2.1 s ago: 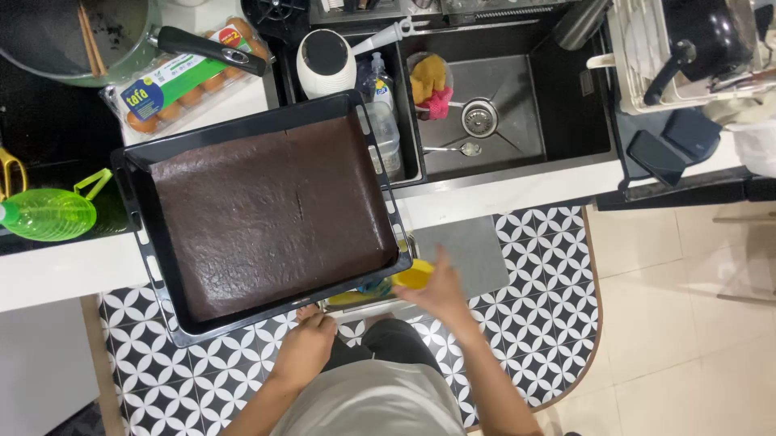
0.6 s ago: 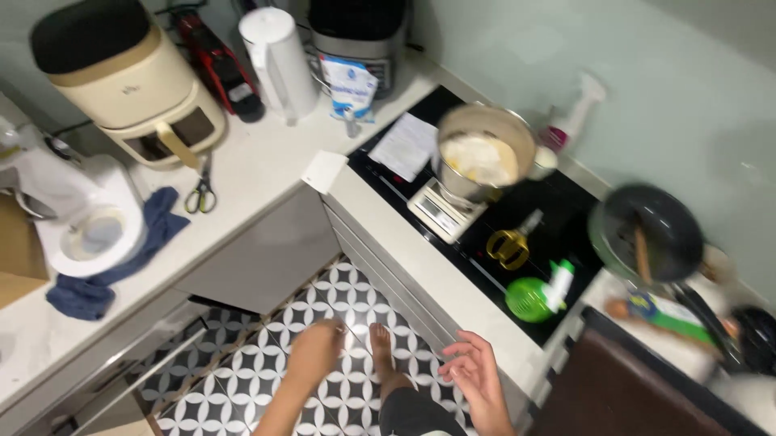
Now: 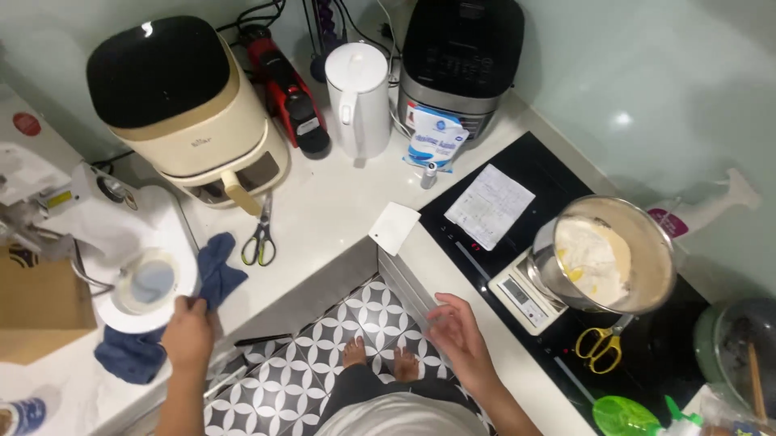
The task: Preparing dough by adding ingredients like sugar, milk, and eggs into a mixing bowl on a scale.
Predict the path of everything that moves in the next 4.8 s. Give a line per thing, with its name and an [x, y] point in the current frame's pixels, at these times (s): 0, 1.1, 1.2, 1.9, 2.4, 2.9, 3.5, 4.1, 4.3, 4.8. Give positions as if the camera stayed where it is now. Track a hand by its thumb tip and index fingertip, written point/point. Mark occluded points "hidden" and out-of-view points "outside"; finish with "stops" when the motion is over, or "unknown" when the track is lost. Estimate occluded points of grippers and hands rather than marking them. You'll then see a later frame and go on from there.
blue towel: [176, 317] [140, 410] [166, 376] [390, 263] [457, 258] [472, 234] [412, 180] [408, 177] [417, 171] [415, 178]
left hand: [208, 312]/[202, 308] [165, 397]/[175, 380] [188, 380]/[196, 361] [391, 265]/[386, 249] [441, 267]/[440, 258] [457, 238]/[455, 232] [394, 206]/[372, 177] [380, 202]/[371, 179] [397, 179]/[394, 162] [432, 130]/[422, 140]
right hand: [432, 330]/[436, 298] [146, 417]/[139, 413] [183, 373]/[181, 363] [380, 291]/[377, 286] [420, 287]/[418, 281] [444, 269]/[441, 259] [513, 347]/[516, 347] [506, 339]/[512, 345] [508, 332]/[514, 332] [479, 320]/[482, 316]

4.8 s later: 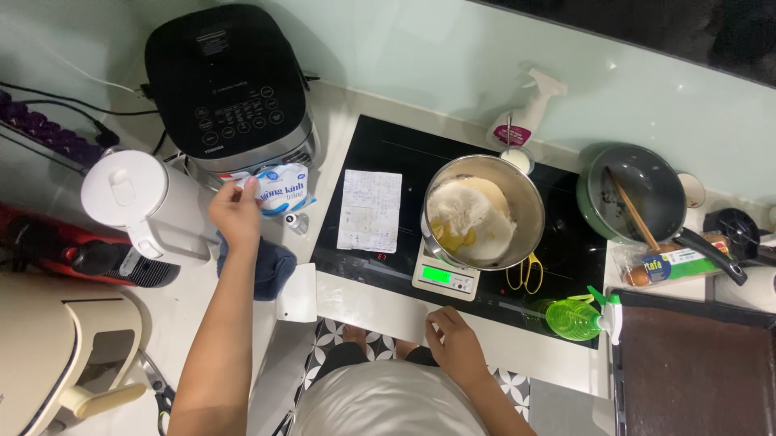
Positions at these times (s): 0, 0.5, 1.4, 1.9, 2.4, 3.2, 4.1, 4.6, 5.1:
blue and white sugar bag: [276, 190] [275, 192] [427, 212] [432, 196] [431, 190] [432, 184] stops
left hand: [253, 179]/[251, 195] [235, 188]/[237, 199] [405, 229]/[390, 198] [423, 210]/[404, 184] [421, 203]/[401, 181] [423, 199]/[402, 180] stops
right hand: [428, 328]/[427, 322] [369, 339]/[368, 312] [472, 206]/[475, 184] [488, 198]/[494, 187] [488, 191]/[493, 178] [489, 193]/[498, 181] stops

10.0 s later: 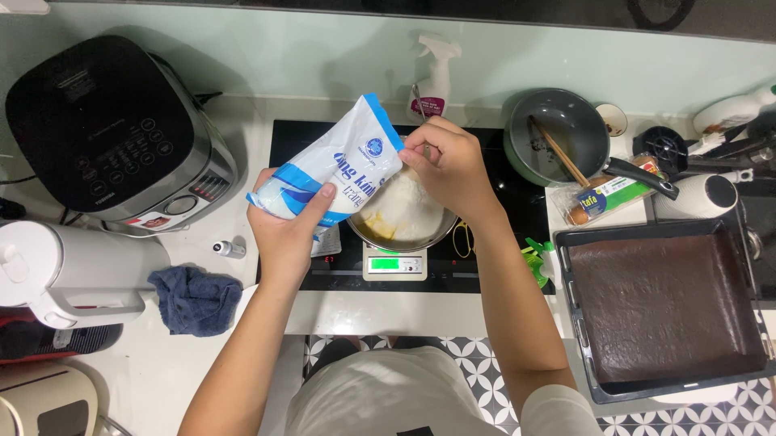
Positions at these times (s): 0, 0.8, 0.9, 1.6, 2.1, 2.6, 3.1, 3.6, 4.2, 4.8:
blue towel: [195, 300] [195, 300] [195, 300] [195, 300] [195, 300] [157, 348] [84, 427] stops
blue and white sugar bag: [331, 166] [290, 275] [288, 295] [327, 317] [323, 314] [317, 321] [311, 348] [411, 352] [403, 332] [429, 343]
left hand: [330, 187]/[305, 177] [287, 298]/[305, 264] [292, 313]/[302, 287] [310, 331]/[314, 314] [313, 331]/[303, 321] [191, 358]/[131, 349] [269, 314]/[263, 301] [389, 314]/[385, 314] [390, 359]/[402, 317] [512, 244]/[502, 237]
right hand: [404, 157]/[408, 151] [312, 276]/[316, 267] [305, 294]/[308, 286] [344, 316]/[342, 312] [340, 307]/[339, 305] [334, 304]/[338, 303] [345, 333]/[343, 337] [423, 374]/[423, 367] [427, 337]/[429, 336] [427, 332]/[429, 330]

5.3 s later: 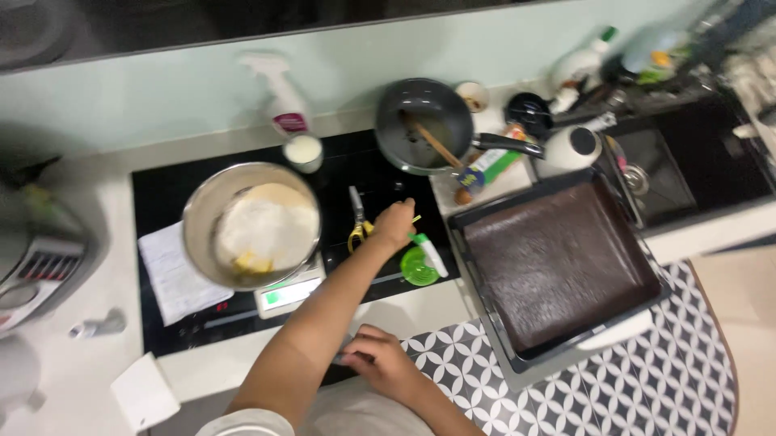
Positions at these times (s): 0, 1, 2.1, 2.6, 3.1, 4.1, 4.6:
blue and white sugar bag: [343, 351] [190, 391] [182, 379] [184, 378] [189, 376] hidden hidden
lime green bag clip: [413, 220] [158, 399] [204, 377] [204, 363] [211, 362] hidden hidden
left hand: [410, 229]/[408, 213] [161, 398]/[154, 393] [214, 380]/[218, 352] [201, 376]/[199, 361] [205, 377]/[206, 359] unknown
right hand: [343, 362]/[342, 354] [207, 379]/[199, 370] [211, 376]/[206, 375] [216, 371]/[197, 356] [244, 353]/[242, 330] unknown

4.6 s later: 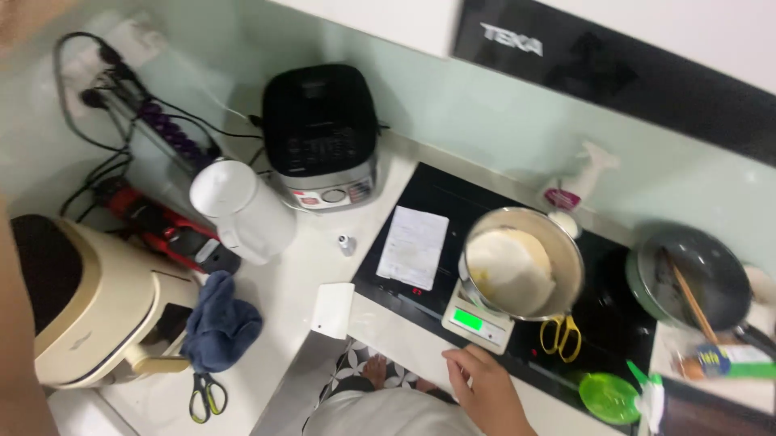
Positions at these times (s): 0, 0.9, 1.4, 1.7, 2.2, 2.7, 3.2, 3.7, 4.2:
glass of milk: [564, 224] [564, 224] [567, 222] [599, 220] [619, 220] [595, 262] [585, 283] stops
metal spoon: [561, 194] [561, 194] [563, 194] [600, 185] [621, 175] [598, 209] [590, 230] stops
right hand: [450, 366]/[446, 356] [571, 241]/[598, 211] [557, 234]/[572, 215] [585, 237]/[615, 213] [597, 251]/[637, 210] [567, 304]/[618, 261] [558, 333]/[614, 287] stops

